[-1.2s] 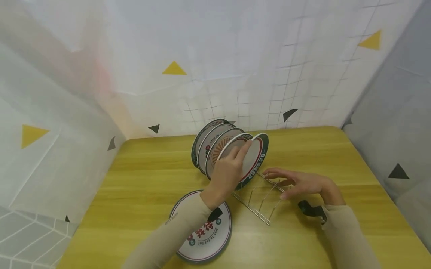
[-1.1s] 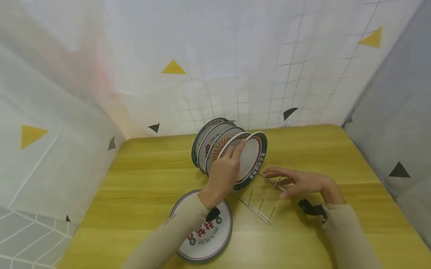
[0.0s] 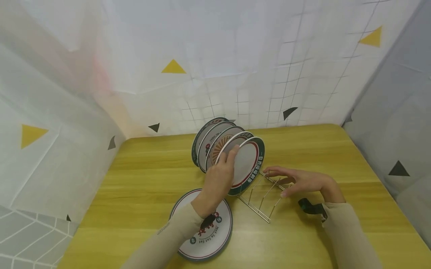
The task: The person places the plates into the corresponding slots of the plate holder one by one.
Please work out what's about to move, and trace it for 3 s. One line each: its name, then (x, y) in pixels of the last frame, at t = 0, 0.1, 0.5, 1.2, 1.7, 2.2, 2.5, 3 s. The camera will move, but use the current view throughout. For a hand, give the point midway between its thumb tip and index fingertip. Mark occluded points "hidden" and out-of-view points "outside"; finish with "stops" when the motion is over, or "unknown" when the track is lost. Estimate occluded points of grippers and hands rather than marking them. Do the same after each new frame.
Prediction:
white plate with red Chinese characters: (201, 226) (201, 226) (201, 226) (201, 224) (201, 223) (198, 222) (192, 217) (195, 164)
left hand: (239, 156) (239, 158) (187, 175) (183, 210) (181, 212) (181, 204) (173, 199) (170, 154)

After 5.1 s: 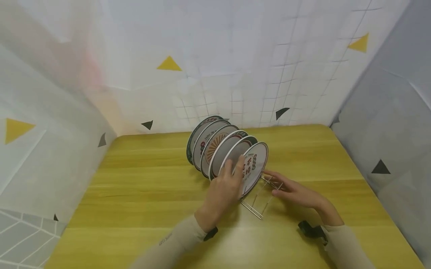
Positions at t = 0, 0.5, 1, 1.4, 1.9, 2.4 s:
plate with dark green rim and red ring: (238, 153) (238, 153) (238, 153) (238, 153) (238, 153) (231, 161)
white plate with red Chinese characters: (251, 170) (248, 170) (248, 170) (248, 171) (246, 175) (241, 179)
metal wire plate rack: (254, 196) (254, 196) (254, 196) (254, 186) (252, 192) (243, 200)
left hand: (246, 166) (268, 189) (264, 193) (263, 194) (259, 199) (247, 208)
right hand: (273, 181) (278, 176) (272, 175) (271, 176) (270, 184) (264, 196)

